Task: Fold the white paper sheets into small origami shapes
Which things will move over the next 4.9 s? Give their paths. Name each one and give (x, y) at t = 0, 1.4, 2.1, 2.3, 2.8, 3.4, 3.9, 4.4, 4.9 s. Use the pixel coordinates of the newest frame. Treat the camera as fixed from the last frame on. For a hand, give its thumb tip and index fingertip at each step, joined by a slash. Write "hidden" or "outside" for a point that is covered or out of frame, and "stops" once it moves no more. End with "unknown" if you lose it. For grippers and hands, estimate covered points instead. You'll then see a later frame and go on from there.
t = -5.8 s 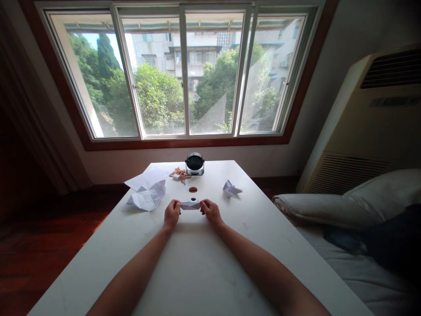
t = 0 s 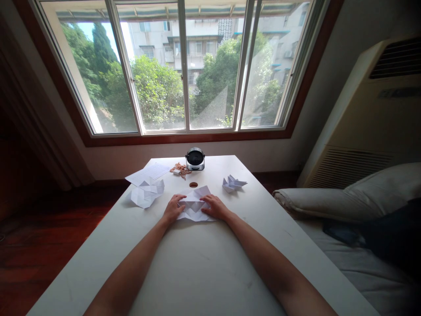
left hand: (184, 207)/(187, 197) (183, 201)/(186, 198) (178, 199)/(182, 198) (178, 199)/(182, 198) (177, 201)/(182, 195) (180, 198)/(181, 198) (180, 197)/(179, 199) (179, 200)/(181, 196) (192, 209)/(195, 205)
right hand: (203, 211)/(200, 201) (205, 205)/(204, 205) (208, 197)/(207, 193) (209, 196)/(208, 191) (210, 194)/(208, 191) (212, 192)/(211, 192) stops

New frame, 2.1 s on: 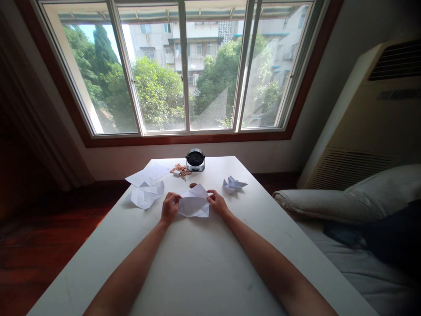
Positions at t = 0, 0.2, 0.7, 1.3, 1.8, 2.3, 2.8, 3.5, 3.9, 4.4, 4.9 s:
creased white paper sheet: (194, 203) (194, 201) (195, 203) (195, 203) (196, 204) (195, 207) (200, 208) (203, 207) (203, 208) (204, 205) (203, 204)
left hand: (178, 200)/(182, 199) (178, 200)/(182, 199) (177, 202)/(182, 196) (179, 199)/(181, 198) (180, 198)/(179, 200) (179, 200)/(181, 197) (192, 210)/(195, 206) (197, 212)/(201, 204) (194, 216)/(198, 209) (196, 215)/(198, 215) (198, 210)/(196, 195)

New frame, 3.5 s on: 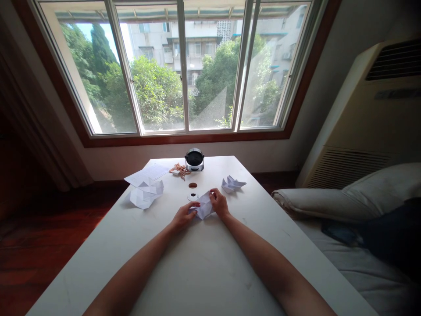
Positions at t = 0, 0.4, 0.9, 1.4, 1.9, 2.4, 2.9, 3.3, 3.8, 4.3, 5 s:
creased white paper sheet: (203, 206) (202, 207) (204, 205) (202, 204) (199, 215) (192, 213) (191, 215) (193, 218) (193, 218) (190, 211) (192, 218)
left hand: (196, 212)/(200, 204) (193, 215)/(197, 208) (195, 215)/(197, 215) (197, 210)/(195, 195) (198, 211)/(200, 210) (192, 204)/(193, 207) (192, 203)/(191, 208) (193, 205)/(191, 212) (191, 205)/(190, 213) (184, 200)/(183, 208) (193, 207)/(191, 210)
right hand: (211, 194)/(210, 193) (211, 194)/(210, 193) (212, 192)/(212, 193) (212, 192)/(212, 191) (207, 197)/(204, 196) (197, 205)/(198, 209) (196, 207)/(201, 213) (195, 209)/(200, 214) (196, 208)/(197, 211) (198, 204)/(201, 209) (197, 208)/(199, 211)

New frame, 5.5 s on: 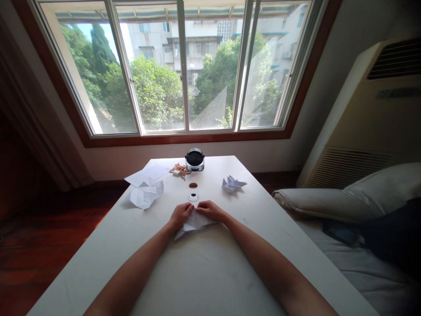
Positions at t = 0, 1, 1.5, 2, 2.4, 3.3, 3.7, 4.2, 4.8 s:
creased white paper sheet: (194, 220) (188, 210) (188, 209) (187, 210) (189, 209) (193, 210) (193, 213) (188, 215) (187, 209)
left hand: (194, 206)/(190, 214) (184, 200)/(182, 207) (183, 199)/(182, 206) (183, 199)/(182, 207) (184, 199)/(184, 205) (187, 199)/(186, 206) (187, 201)/(188, 205) (186, 202)/(186, 201) (186, 200)/(184, 195)
right hand: (197, 210)/(199, 214) (200, 202)/(201, 206) (198, 205)/(196, 204) (195, 203)/(195, 206) (192, 208)/(195, 212) unknown

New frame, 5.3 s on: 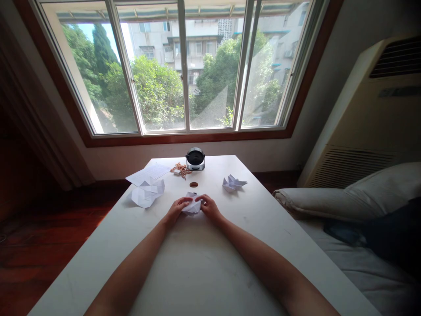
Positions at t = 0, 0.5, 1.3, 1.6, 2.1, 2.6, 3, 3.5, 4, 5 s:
creased white paper sheet: (191, 205) (190, 207) (194, 209) (193, 209) (193, 213) stops
right hand: (200, 205)/(196, 201) (196, 204)/(195, 202) (198, 201)/(200, 205) (198, 201)/(199, 205) (197, 203)/(202, 207) stops

